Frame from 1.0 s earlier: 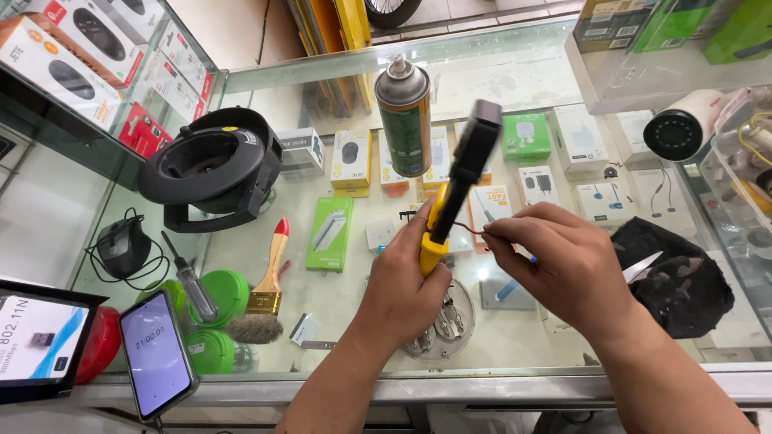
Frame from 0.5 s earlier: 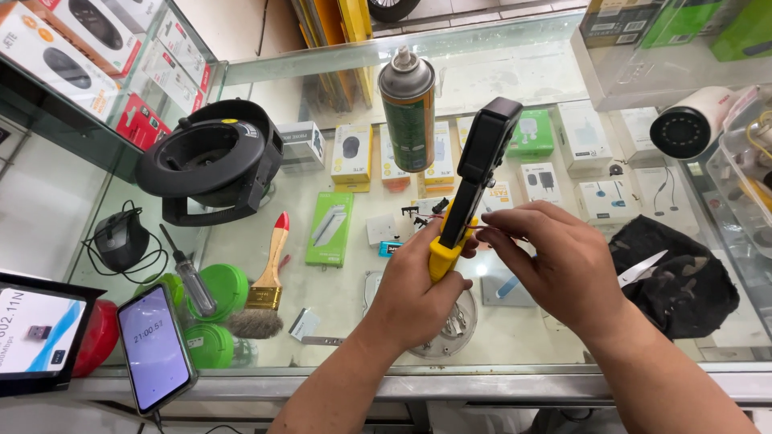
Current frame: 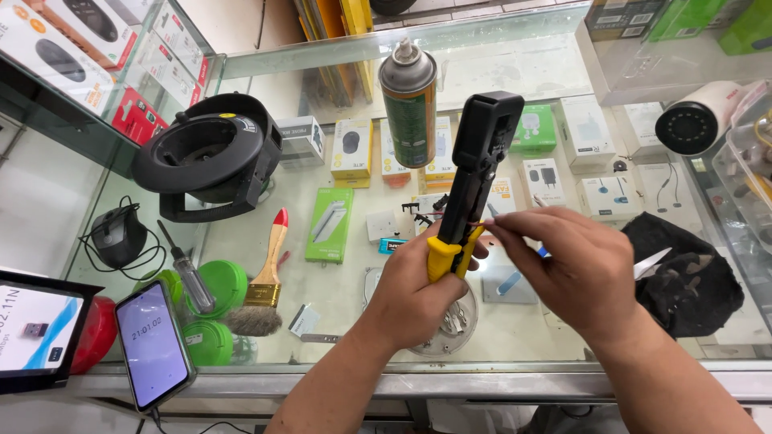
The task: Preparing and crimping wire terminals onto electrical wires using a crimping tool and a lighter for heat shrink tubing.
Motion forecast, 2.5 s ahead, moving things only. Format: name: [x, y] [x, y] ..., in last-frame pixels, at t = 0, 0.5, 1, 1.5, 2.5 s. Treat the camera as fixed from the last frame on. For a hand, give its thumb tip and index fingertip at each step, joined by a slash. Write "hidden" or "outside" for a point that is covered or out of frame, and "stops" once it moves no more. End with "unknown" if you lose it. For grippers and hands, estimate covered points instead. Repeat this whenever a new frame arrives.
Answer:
black and yellow crimping tool: [469, 193] [469, 209] [471, 211] [467, 201] [476, 199]
left hand: [458, 282]/[483, 240] [459, 298]/[490, 263] [461, 294]/[488, 265] [451, 288]/[482, 261] [453, 277]/[468, 235]

